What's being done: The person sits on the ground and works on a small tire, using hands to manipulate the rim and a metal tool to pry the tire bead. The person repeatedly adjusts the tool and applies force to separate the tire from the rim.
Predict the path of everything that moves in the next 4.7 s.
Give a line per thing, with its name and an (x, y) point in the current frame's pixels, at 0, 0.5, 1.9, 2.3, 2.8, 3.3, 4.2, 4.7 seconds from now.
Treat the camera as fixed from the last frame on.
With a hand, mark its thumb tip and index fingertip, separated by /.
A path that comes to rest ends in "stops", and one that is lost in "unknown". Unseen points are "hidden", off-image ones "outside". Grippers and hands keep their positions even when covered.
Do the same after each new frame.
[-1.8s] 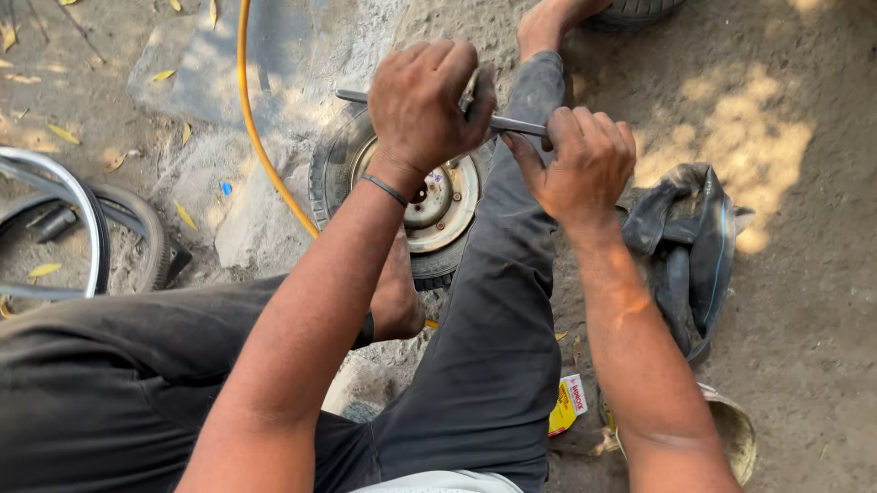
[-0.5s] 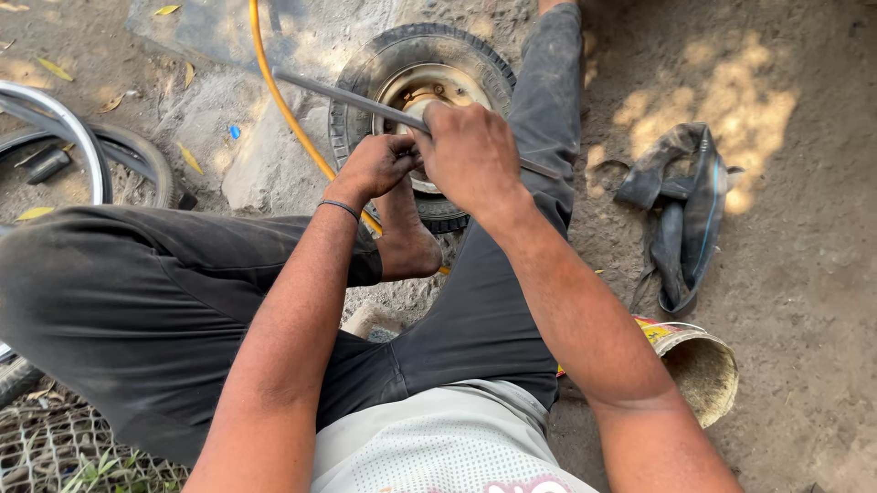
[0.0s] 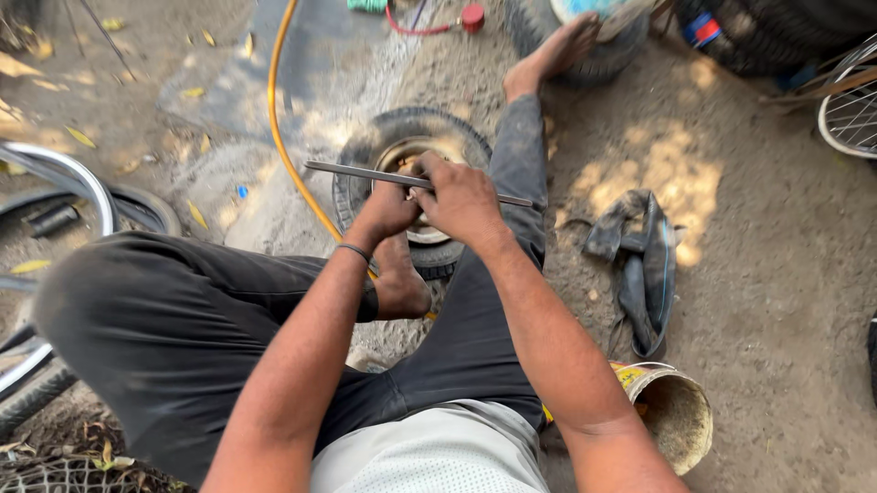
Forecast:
metal T-handle socket wrench: (418, 182) (409, 209) (461, 207) (455, 222) (413, 216) (436, 235) (453, 227) (416, 200)
left hand: (423, 196)/(432, 178) (379, 165)/(374, 156) (458, 228)/(461, 219) (416, 262)/(420, 221) (464, 111)/(470, 102) (354, 272)/(366, 238) (474, 196)/(498, 148) (355, 187)/(344, 199)
right hand: (415, 194)/(425, 170) (520, 243)/(532, 207) (506, 264)/(516, 189) (478, 219)/(497, 180) (379, 255)/(380, 269) (504, 203)/(494, 210) (399, 279)/(403, 271) (481, 157)/(492, 172)

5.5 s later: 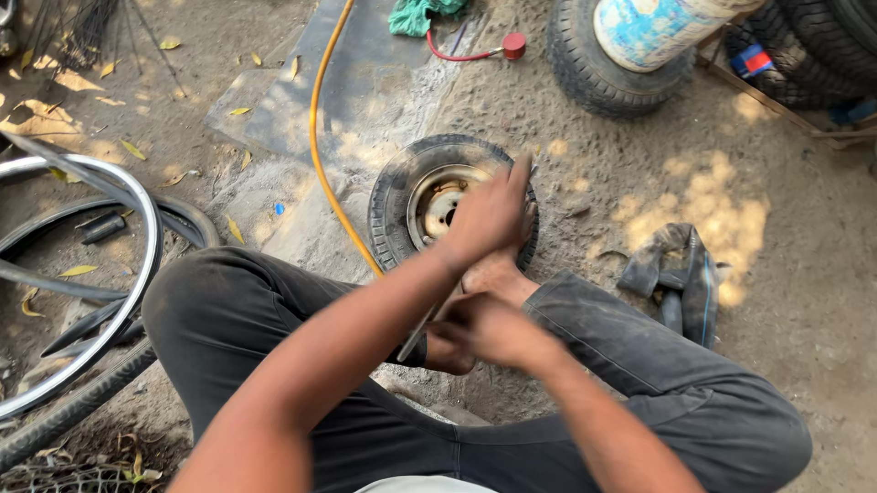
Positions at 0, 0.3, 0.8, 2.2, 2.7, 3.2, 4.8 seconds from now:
metal T-handle socket wrench: (459, 274) (465, 253) (437, 221) (463, 180) (463, 186) (472, 165) (429, 207)
left hand: (524, 212)/(520, 155) (425, 327)/(425, 271) (329, 193)/(319, 185) unknown
right hand: (441, 325)/(451, 326) (515, 181)/(528, 170) (515, 169)/(533, 191) (448, 253)/(458, 272) (444, 255)/(441, 274) (459, 235)/(453, 240) (491, 238)/(510, 238)

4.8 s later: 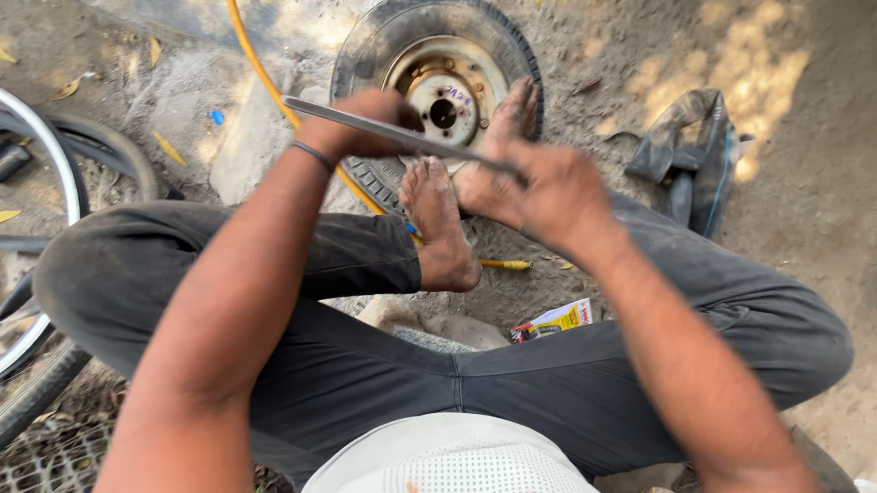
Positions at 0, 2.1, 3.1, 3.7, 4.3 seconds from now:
metal T-handle socket wrench: (407, 138) (443, 119) (453, 93) (456, 59) (417, 143)
left hand: (416, 142)/(417, 128) outside (417, 118)/(420, 105) (420, 112)/(424, 107) (407, 84)/(411, 69)
right hand: (490, 177)/(514, 174) (440, 217)/(464, 216) (501, 105)/(500, 89) (497, 131)/(511, 134) (487, 112)/(523, 117)

